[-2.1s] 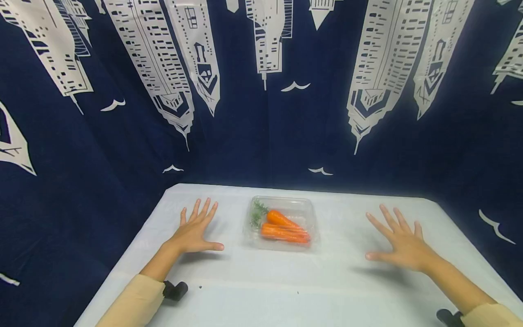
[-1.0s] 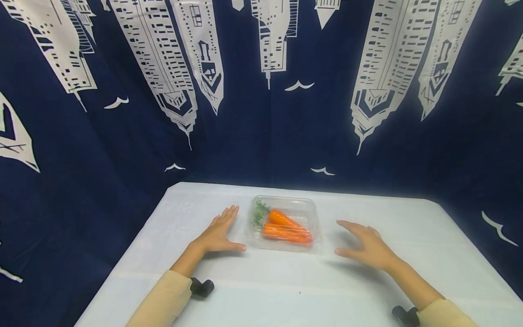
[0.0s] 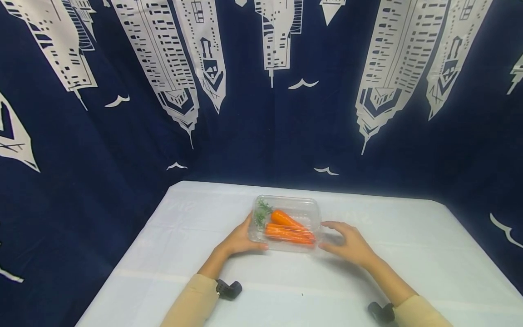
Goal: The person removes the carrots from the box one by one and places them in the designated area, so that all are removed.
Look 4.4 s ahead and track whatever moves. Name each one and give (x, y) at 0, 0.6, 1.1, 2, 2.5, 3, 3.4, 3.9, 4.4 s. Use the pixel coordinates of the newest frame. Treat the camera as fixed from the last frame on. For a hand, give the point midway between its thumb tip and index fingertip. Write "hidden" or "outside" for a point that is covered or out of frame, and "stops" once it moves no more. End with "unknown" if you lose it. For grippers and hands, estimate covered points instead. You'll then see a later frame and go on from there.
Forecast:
clear plastic clamshell box: (286, 223) (287, 221) (287, 218) (287, 211) (287, 207) stops
right hand: (326, 234) (328, 227) (329, 208) (326, 186) (323, 179) (322, 181) (322, 185) (322, 190) (307, 200)

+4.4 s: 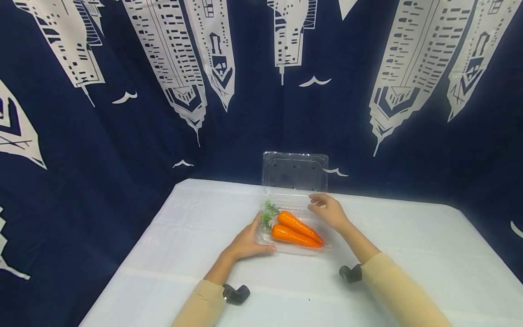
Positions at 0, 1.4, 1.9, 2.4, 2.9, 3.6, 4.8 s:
orange carrot with green top: (296, 224) (295, 224) (295, 222) (298, 214) (310, 210) (335, 218) (354, 233)
right hand: (315, 201) (295, 222) (294, 219) (299, 210) (312, 202) (339, 209) (360, 224)

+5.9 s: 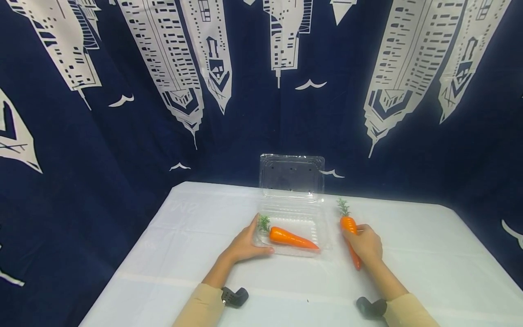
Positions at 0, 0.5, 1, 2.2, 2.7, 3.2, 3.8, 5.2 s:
orange carrot with green top: (290, 239) (290, 239) (290, 239) (290, 239) (290, 238) (290, 238) (291, 230) (323, 216)
right hand: (359, 232) (360, 230) (356, 214) (293, 222) (289, 231) (288, 238) (289, 227) (326, 208)

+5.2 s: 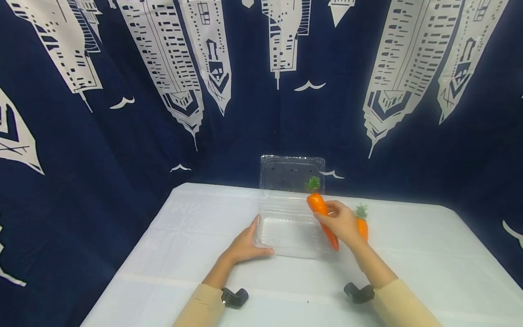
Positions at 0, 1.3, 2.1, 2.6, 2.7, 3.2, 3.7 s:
orange carrot with green top: (323, 217) (367, 232) (387, 240) (392, 244) stops
right hand: (325, 209) (370, 223) (393, 231) (398, 236) stops

